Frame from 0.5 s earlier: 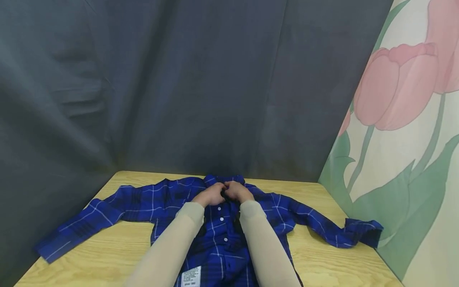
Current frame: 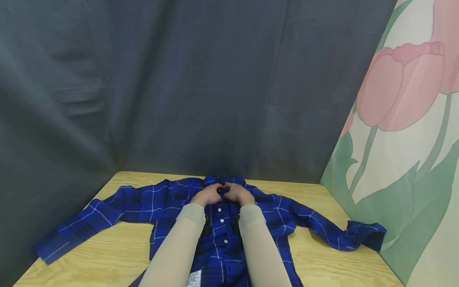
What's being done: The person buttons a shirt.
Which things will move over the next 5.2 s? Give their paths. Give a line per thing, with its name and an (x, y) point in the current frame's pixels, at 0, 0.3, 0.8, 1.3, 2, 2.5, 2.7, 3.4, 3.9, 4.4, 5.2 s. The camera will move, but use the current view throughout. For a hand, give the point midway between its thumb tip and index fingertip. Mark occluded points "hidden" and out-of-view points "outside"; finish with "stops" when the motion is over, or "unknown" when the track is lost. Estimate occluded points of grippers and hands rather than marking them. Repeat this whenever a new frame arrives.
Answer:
left hand: (228, 194) (227, 196) (225, 196) (221, 184) (219, 185) (218, 184) (218, 185) (219, 187) (217, 184) (220, 184) (221, 182)
right hand: (229, 192) (232, 196) (229, 193) (229, 197) (239, 194) (240, 187) (242, 189) (239, 195) (241, 191) (238, 182) (229, 182)

